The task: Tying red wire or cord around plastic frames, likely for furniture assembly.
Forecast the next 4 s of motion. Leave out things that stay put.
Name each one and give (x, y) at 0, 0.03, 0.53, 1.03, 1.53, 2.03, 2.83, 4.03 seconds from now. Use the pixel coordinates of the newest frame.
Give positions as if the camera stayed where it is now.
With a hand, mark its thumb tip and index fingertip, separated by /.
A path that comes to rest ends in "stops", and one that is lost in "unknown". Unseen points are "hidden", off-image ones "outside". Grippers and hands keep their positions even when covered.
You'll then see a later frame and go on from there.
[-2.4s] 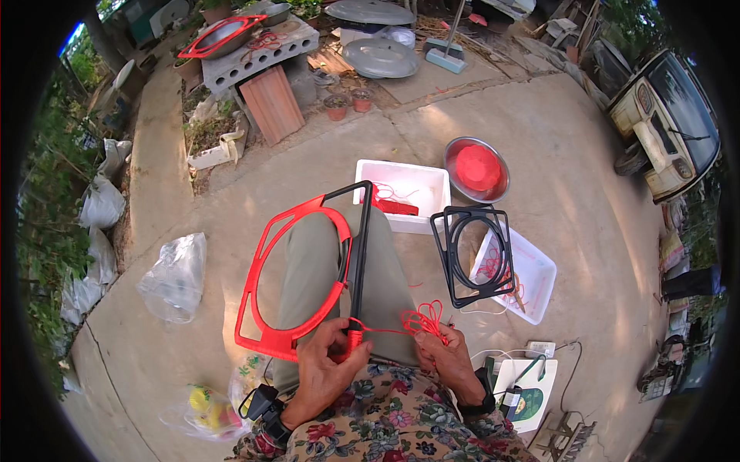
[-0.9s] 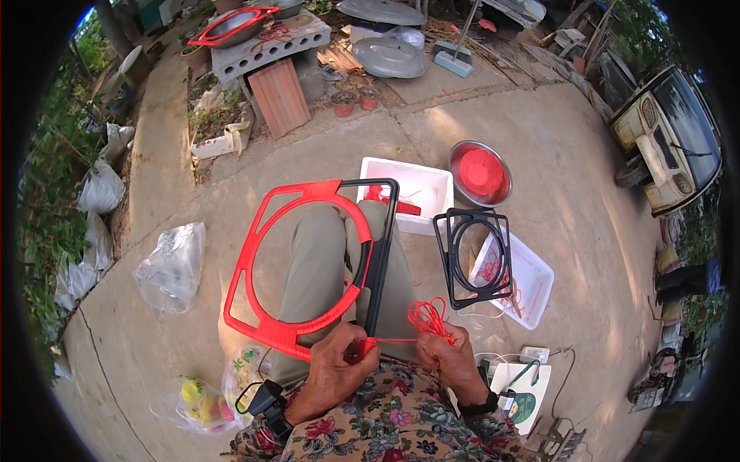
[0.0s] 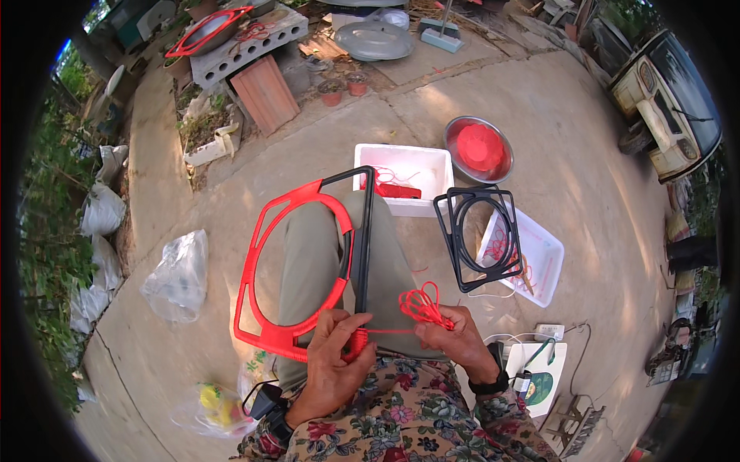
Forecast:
black plastic frame partly wrapped in red cord: (303, 264) (303, 264) (305, 256) (299, 258) (297, 257) (297, 258) (289, 259) (297, 256)
bundle of red cord: (425, 310) (426, 308) (401, 248) (378, 350) (341, 303) (355, 298) (470, 270) (453, 309)
left hand: (372, 347)/(367, 317) (371, 346)/(368, 318) (353, 314)/(350, 308) (319, 305)/(326, 306) (323, 308)/(326, 312) (323, 309)/(326, 314) (326, 306)/(329, 309) (372, 333)/(355, 303)
right hand: (417, 330)/(415, 328) (417, 329)/(415, 327) (399, 273)/(407, 240) (386, 361)/(376, 347) (348, 312)/(340, 303) (360, 303)/(356, 297) (474, 293)/(456, 265) (448, 309)/(443, 314)

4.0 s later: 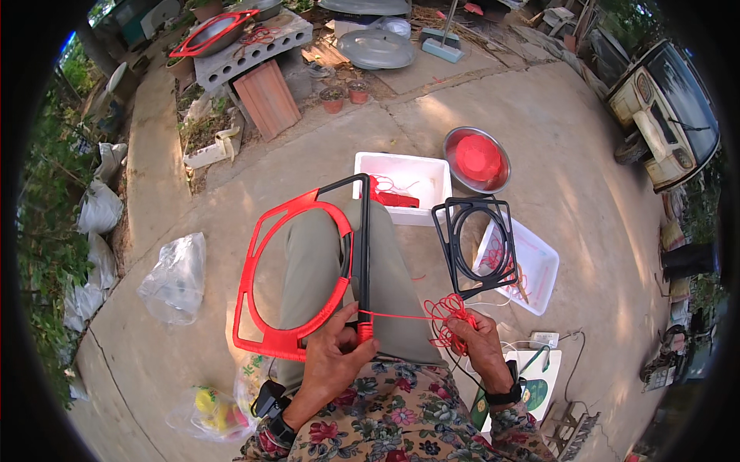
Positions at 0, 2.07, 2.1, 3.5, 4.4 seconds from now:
black plastic frame partly wrapped in red cord: (302, 268) (327, 283) (328, 283) (318, 277) (317, 278)
bundle of red cord: (452, 321) (416, 335) (417, 336) stops
left hand: (375, 345)/(358, 316) (400, 394)/(396, 366) (400, 393)/(397, 367) (405, 373)/(398, 355) (379, 364)/(395, 336)
right hand: (448, 322)/(442, 326) (401, 342)/(395, 340) (404, 342)/(397, 341) (411, 353)/(408, 352) (412, 351)/(405, 350)

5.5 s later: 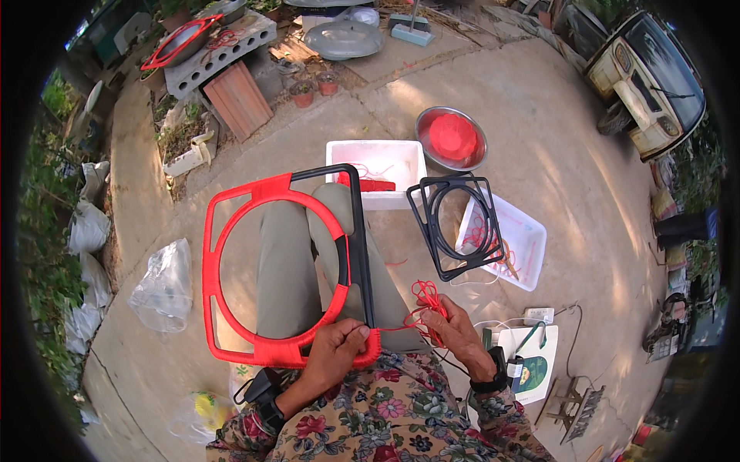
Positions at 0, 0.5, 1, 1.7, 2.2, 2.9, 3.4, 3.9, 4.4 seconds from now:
bundle of red cord: (429, 308) (326, 320) (344, 309) (359, 311) (395, 329) (453, 350) (397, 328) (479, 298) (433, 345)
left hand: (366, 330)/(367, 337) (353, 325)/(355, 317) (340, 318)/(350, 323) (356, 338)/(363, 335) (385, 352)/(386, 341) (370, 337)/(369, 330) (374, 345)/(373, 340) (374, 344)/(369, 326) (374, 344)/(372, 337)
right hand: (425, 311)/(422, 308) (355, 325)/(337, 304) (393, 322)/(388, 313) (371, 336)/(363, 329) (415, 337)/(416, 329) (474, 330)/(462, 334) (389, 341)/(388, 339) (466, 298)/(463, 304) (420, 358)/(417, 354)

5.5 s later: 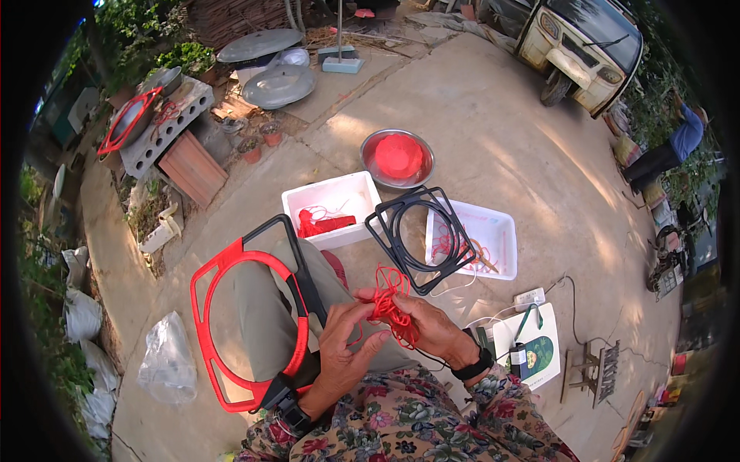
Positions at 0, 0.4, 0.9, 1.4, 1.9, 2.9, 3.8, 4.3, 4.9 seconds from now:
bundle of red cord: (391, 306) (385, 304) (362, 301) (366, 297) (443, 249) (357, 292) (455, 240) (423, 254) (413, 264)
left hand: (384, 330)/(374, 312) (368, 318)/(361, 317) (356, 312)/(358, 315) (345, 308)/(353, 303) (373, 324)/(372, 314) (370, 317)/(365, 308) (363, 316)/(360, 308) (365, 315)/(363, 308) (369, 317)/(370, 310)
right hand: (397, 292)/(367, 292) (427, 285)/(405, 285) (470, 265)/(474, 269) (381, 290)/(377, 283) (463, 234)/(458, 234) (398, 279)/(395, 259) (471, 231)/(466, 233) (435, 246)/(427, 246) (423, 249)/(414, 246)

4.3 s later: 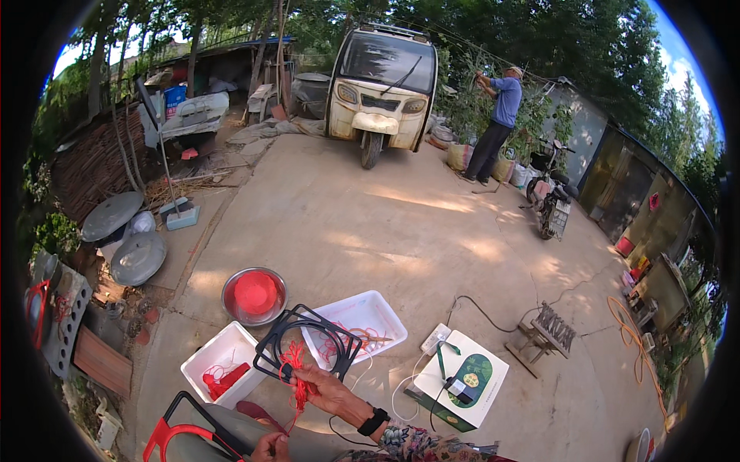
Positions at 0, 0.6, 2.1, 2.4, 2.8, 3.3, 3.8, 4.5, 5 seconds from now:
bundle of red cord: (297, 377) (295, 387) (319, 349) (311, 342) (315, 343) (299, 360) (280, 393) (289, 403) (290, 407)
left hand: (285, 440)/(281, 436) (288, 440)/(286, 435) (297, 447)/(299, 444) (286, 444)/(290, 443) (283, 441)/(288, 440) (298, 425)/(289, 417) (290, 420)/(284, 418) (283, 423)/(285, 421) (282, 423)/(285, 424)
right hand: (303, 365)/(298, 368) (297, 371)/(290, 373) (327, 326)/(319, 331) (319, 329)/(310, 331) (321, 333)/(314, 333) (304, 349)/(288, 352) (282, 375)/(268, 379) (294, 411)/(280, 395) (294, 415)/(288, 413)

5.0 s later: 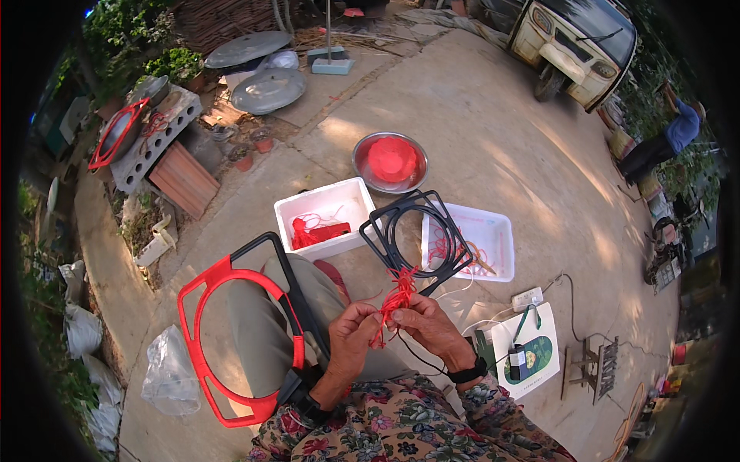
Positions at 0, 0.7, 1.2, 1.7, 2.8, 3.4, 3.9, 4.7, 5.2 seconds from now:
bundle of red cord: (397, 300) (402, 313) (430, 295) (460, 265) (395, 304) (390, 307) (387, 310) (381, 309) (390, 309)
left hand: (377, 314)/(379, 315) (365, 309)/(368, 311) (374, 311)/(381, 305) (399, 331)/(403, 329) (382, 322)/(380, 316) (385, 321)/(388, 315) (382, 321)/(384, 316) (384, 322)/(384, 321) (385, 318)/(378, 314)
right hand: (397, 312)/(389, 305) (411, 322)/(397, 309) (441, 294)/(429, 278) (466, 276)/(461, 255) (400, 318)/(396, 305) (399, 317)/(397, 313) (423, 298)/(432, 292) (393, 321)/(394, 315) (403, 322)/(403, 321)

